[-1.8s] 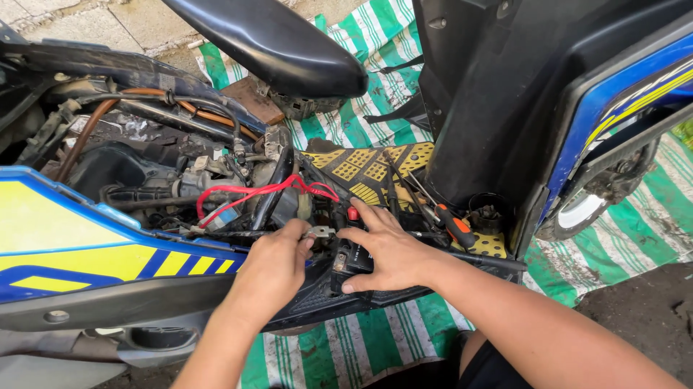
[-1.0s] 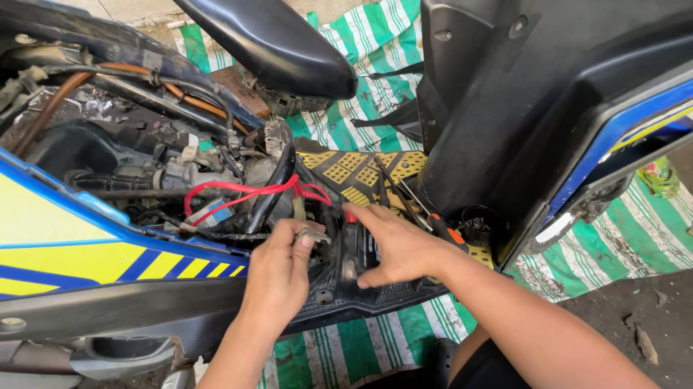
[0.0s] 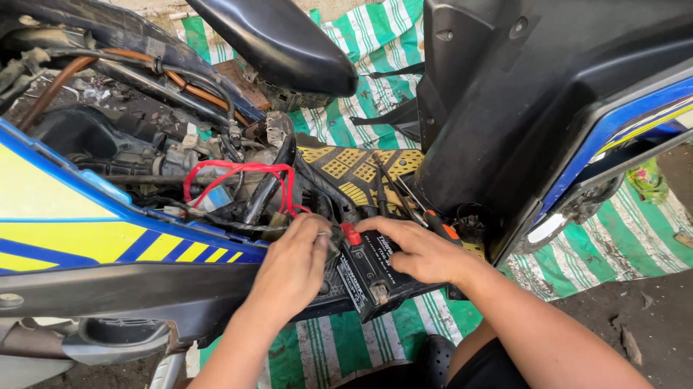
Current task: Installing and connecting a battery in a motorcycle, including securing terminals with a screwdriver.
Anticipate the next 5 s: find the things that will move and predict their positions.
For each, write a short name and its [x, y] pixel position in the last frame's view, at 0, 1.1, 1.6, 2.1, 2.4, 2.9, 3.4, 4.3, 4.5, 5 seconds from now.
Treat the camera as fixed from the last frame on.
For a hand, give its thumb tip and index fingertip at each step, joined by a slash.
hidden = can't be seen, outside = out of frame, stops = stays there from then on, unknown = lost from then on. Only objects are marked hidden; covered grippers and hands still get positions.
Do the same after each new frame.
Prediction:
orange and black screwdriver: [433, 221] [432, 214] [520, 154] [470, 207] [473, 207] [468, 207] [465, 214] [425, 183] [420, 183] [411, 181]
left hand: [321, 237]/[331, 236] [366, 292]/[382, 277] [371, 275]/[384, 264] [374, 283]/[386, 280] [372, 284]/[384, 279] [374, 284]/[384, 281] [375, 285]/[384, 280] [389, 275]/[401, 265] [393, 278]/[387, 271] [393, 273]/[390, 267]
right hand: [399, 259]/[351, 228] [444, 234]/[451, 224] [579, 81]/[555, 106] [507, 156]/[485, 154] [517, 157]/[492, 150] [513, 155]/[484, 148] [515, 177]/[464, 167] [450, 168]/[414, 166] [422, 189]/[397, 175] [414, 199]/[392, 175]

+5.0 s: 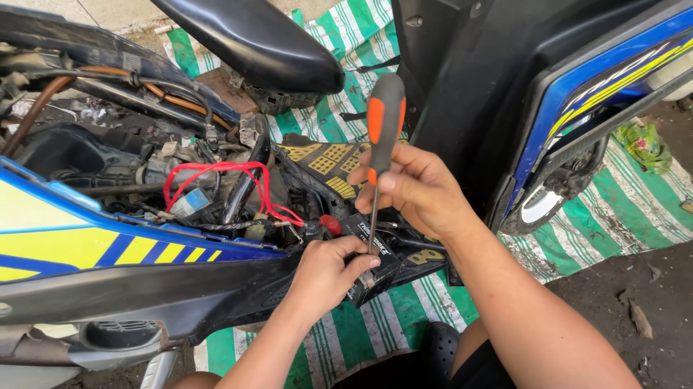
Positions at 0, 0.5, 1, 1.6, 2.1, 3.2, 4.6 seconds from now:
orange and black screwdriver: [379, 164] [378, 171] [379, 176] [372, 174] [365, 173] [374, 172] [398, 186]
left hand: [375, 258]/[374, 252] [377, 261]/[372, 256] [379, 265]/[372, 256] [381, 265]/[368, 259] [377, 261]/[367, 257] [377, 260]/[369, 257] [347, 243]/[359, 248]
right hand: [380, 180]/[361, 159] [376, 199]/[365, 169] [364, 221]/[361, 198] [362, 229]/[355, 204] [354, 226]/[355, 213] [353, 236]/[353, 223] [421, 205]/[420, 196]

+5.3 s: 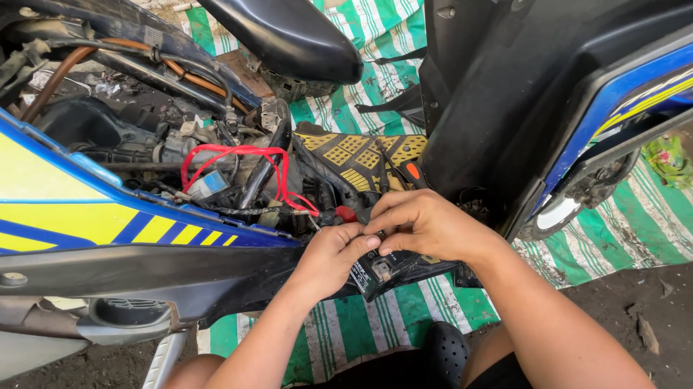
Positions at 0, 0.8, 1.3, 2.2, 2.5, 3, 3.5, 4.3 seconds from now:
black motorcycle battery: [379, 257] [379, 248] [366, 246] [351, 244] [352, 243] [352, 242] [344, 257] [373, 176]
cable with metal terminal lug: hidden hidden hidden [321, 247] [310, 242] [304, 197] [302, 236] [106, 52]
left hand: [372, 238]/[377, 242] [363, 233]/[381, 227] [279, 225]/[315, 184] [314, 245]/[310, 241] [286, 244]/[309, 223] [298, 205]/[289, 191] [290, 226]/[302, 219] [105, 76]/[84, 61]
right hand: [377, 250]/[363, 235] [407, 241]/[380, 210] [389, 290]/[375, 200] [347, 284]/[366, 214] [349, 283]/[362, 208] [353, 215]/[375, 201] [326, 233]/[360, 226] [345, 144]/[401, 151]

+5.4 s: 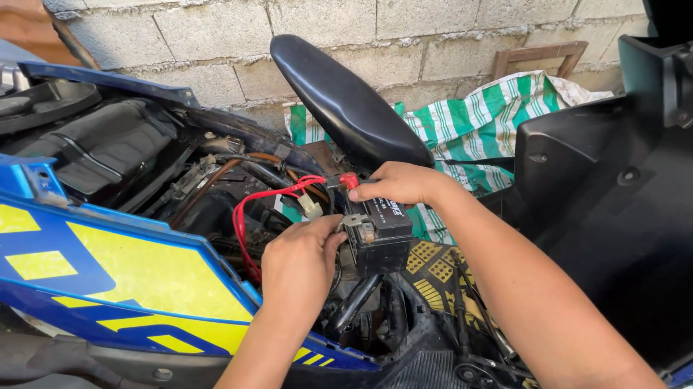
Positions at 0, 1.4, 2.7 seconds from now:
left hand: [341, 233]/[340, 219] [350, 249]/[336, 251] [354, 249]/[333, 249]
right hand: [356, 195]/[374, 196] [342, 189]/[393, 185] [343, 187]/[386, 204]

